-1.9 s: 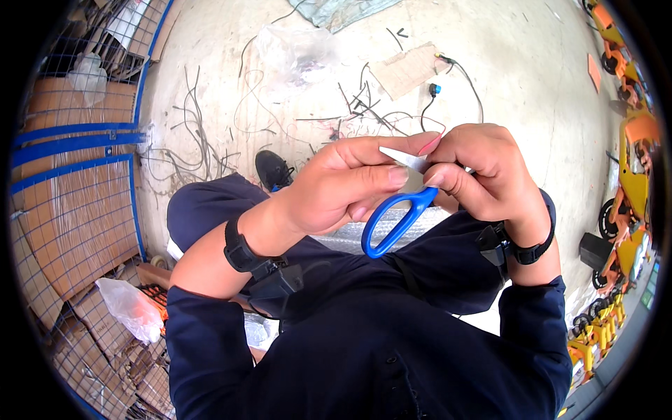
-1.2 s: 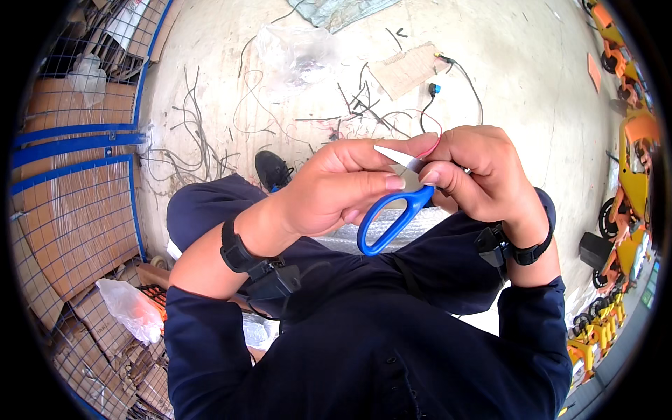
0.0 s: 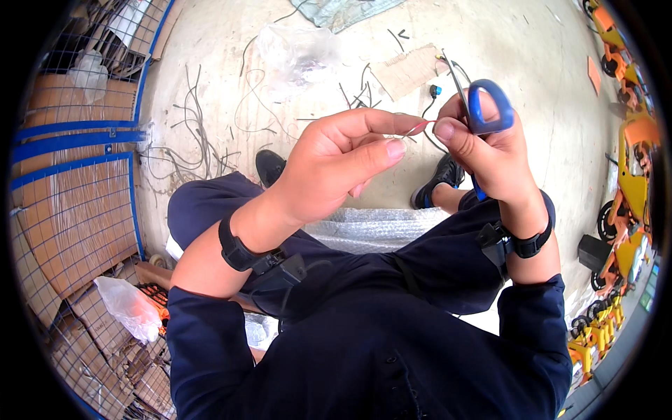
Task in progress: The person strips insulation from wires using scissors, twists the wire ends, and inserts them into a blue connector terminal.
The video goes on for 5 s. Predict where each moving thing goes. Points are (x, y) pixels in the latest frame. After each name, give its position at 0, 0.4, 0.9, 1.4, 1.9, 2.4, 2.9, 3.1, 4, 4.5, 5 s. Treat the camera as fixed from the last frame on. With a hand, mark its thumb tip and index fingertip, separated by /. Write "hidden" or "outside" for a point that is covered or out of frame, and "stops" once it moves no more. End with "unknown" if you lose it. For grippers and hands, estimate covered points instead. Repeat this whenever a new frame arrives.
blue-handled scissors: (475, 128) (475, 131) (474, 131) (466, 128) (452, 134) (448, 162) (434, 169) (435, 169) (446, 172) (438, 174) (440, 173)
thin red and white wires: (420, 126) (428, 143) (425, 144) (426, 155) (425, 166) (405, 124) (403, 129) (403, 131) (406, 134) stops
left hand: (395, 148)/(418, 125) (406, 158)/(419, 146) (407, 156)/(417, 149) (401, 166)/(414, 152) (406, 174)/(411, 171) (397, 136)/(400, 131) (399, 145)/(401, 139) (399, 147)/(399, 143) (397, 143)/(397, 144) (400, 153)/(395, 152) (405, 146)/(407, 150)
right hand: (435, 133)/(436, 126) (434, 134)/(437, 139) (434, 133)/(437, 143) (439, 137)/(441, 154) (422, 141)/(423, 155) (415, 143)/(415, 125) (410, 154)/(417, 136) (411, 152)/(419, 135) (410, 151)/(418, 141) (410, 156)/(420, 144) (410, 152)/(425, 140)

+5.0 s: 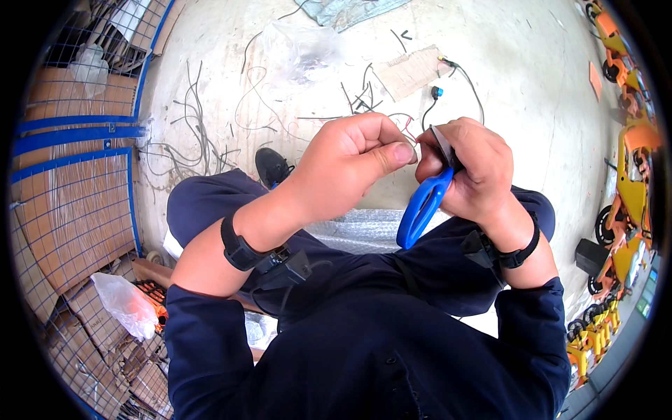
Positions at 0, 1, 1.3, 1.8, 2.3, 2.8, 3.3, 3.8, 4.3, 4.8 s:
blue-handled scissors: (443, 175) (484, 167) (488, 158) (449, 106) (407, 148) (411, 153) stops
thin red and white wires: (412, 138) (432, 154) (434, 145) (389, 121) (390, 111) (405, 112) (420, 105) (419, 116) (405, 126) (435, 121)
left hand: (410, 147)/(412, 152) (417, 165)/(425, 170) (413, 160)/(423, 167) (380, 121)/(389, 127) (387, 117)/(390, 122) (397, 126)/(397, 128) (413, 120)/(412, 112) (412, 146)/(421, 125) (388, 159)/(397, 140) (433, 142)/(419, 139)
right hand: (415, 154)/(430, 142) (443, 150)/(446, 150) (447, 143)/(446, 141) (431, 116)/(439, 104) (416, 151)/(414, 146) (403, 96)/(408, 98) (431, 121)/(422, 114) (427, 124)/(420, 116) (409, 126)/(404, 128) (427, 112)/(428, 119)

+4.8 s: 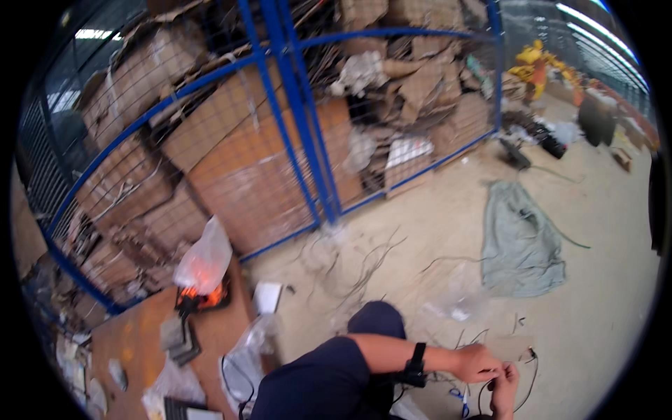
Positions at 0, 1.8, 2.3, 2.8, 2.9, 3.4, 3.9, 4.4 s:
thin red and white wires: (501, 370) (498, 364) (485, 373) (489, 370) (490, 369) (501, 364) stops
left hand: (494, 375)/(490, 372) (497, 357)/(500, 350) (483, 370)/(473, 369) (494, 357)/(476, 372) (494, 356)/(476, 370) (493, 364)/(497, 361) (491, 363)/(490, 360) (490, 361)/(488, 361)
right hand: (500, 366)/(498, 370) (495, 375)/(490, 375) (482, 379)/(477, 383) (492, 374)/(484, 375) (492, 374)/(484, 374) (506, 369)/(496, 373) (501, 366)/(498, 365) (505, 371)/(499, 372)

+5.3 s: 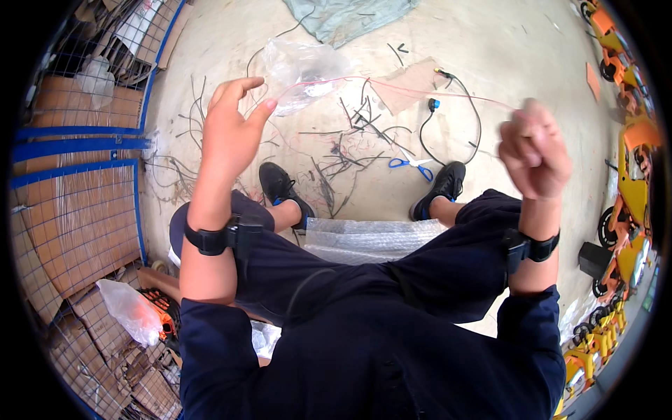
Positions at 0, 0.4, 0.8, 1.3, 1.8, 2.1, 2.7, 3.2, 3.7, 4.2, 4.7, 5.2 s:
thin red and white wires: (404, 89) (396, 167) (387, 167) (388, 166) (384, 174) (383, 173) (392, 181) (399, 176) (393, 170) (395, 183) (415, 169) (404, 154)
left hand: (269, 93)/(262, 93) (405, 177)/(378, 174) (379, 167)/(367, 171) (387, 168)/(361, 175) (374, 177)/(354, 183) (372, 175)/(355, 181) (380, 158)/(368, 196) (391, 174)/(373, 187) (386, 161)/(375, 171) (368, 136)/(374, 172) (396, 171)/(401, 150) (390, 163)/(391, 160)
right hand: (536, 130)/(526, 130) (405, 174)/(399, 172) (389, 177)/(386, 187) (396, 176)/(387, 178) (385, 186)/(382, 192) (383, 184)/(381, 187) (401, 187)/(389, 190) (408, 184)/(399, 188) (401, 175)/(395, 177) (415, 185)/(401, 189) (429, 173)/(416, 173) (421, 156)/(417, 153)

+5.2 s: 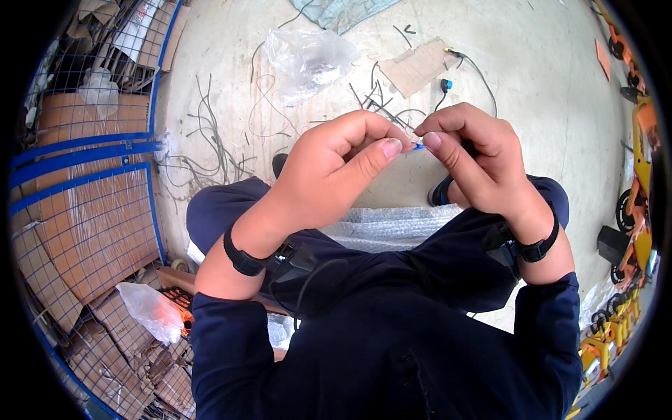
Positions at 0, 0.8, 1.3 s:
thin red and white wires: (414, 138) (396, 123) (398, 125)
left hand: (398, 148)/(400, 145) (382, 135)/(369, 128) (395, 135)/(399, 128)
right hand: (432, 140)/(427, 136) (425, 122)/(411, 133) (415, 134)/(399, 141)

